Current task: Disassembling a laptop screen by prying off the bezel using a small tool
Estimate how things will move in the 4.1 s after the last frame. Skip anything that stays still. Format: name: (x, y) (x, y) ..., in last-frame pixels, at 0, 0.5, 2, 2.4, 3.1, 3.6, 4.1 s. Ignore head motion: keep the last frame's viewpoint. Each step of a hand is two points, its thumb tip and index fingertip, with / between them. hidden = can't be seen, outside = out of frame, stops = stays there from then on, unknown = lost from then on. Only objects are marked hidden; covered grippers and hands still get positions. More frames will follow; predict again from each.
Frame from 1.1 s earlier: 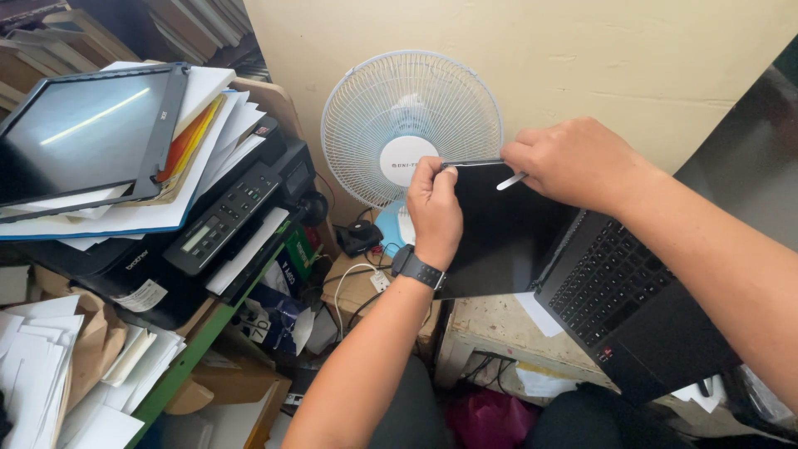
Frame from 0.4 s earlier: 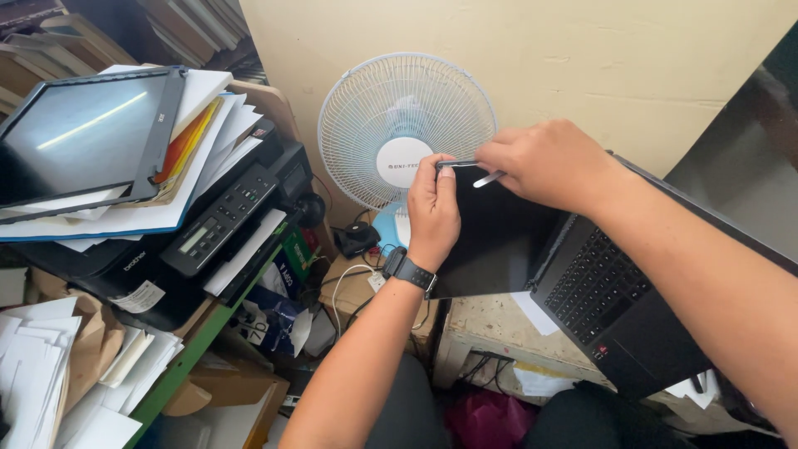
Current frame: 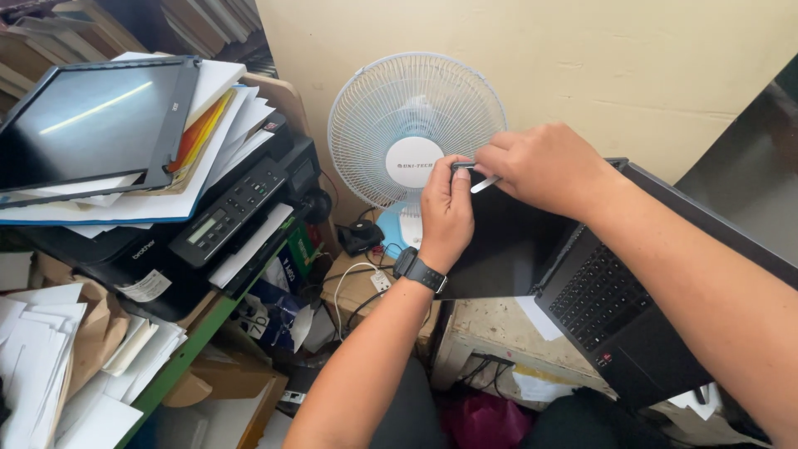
black laptop: (576, 262) (572, 262) (576, 264) (593, 262) (591, 264) (594, 250) (590, 259)
small metal pry tool: (485, 183) (481, 184) (522, 151) (598, 106) (612, 150) (595, 242) (580, 322)
left hand: (458, 167)/(470, 159) (455, 167)/(468, 158) (466, 168)/(473, 167) (481, 162)/(479, 167) (481, 164)/(479, 169) (461, 169)/(470, 163) (433, 202)/(435, 180)
right hand: (491, 166)/(500, 167) (486, 171)/(495, 167) (507, 162)/(504, 162) (574, 123)/(567, 117) (596, 161)/(600, 160) (577, 293)/(569, 280) (579, 335)/(564, 320)

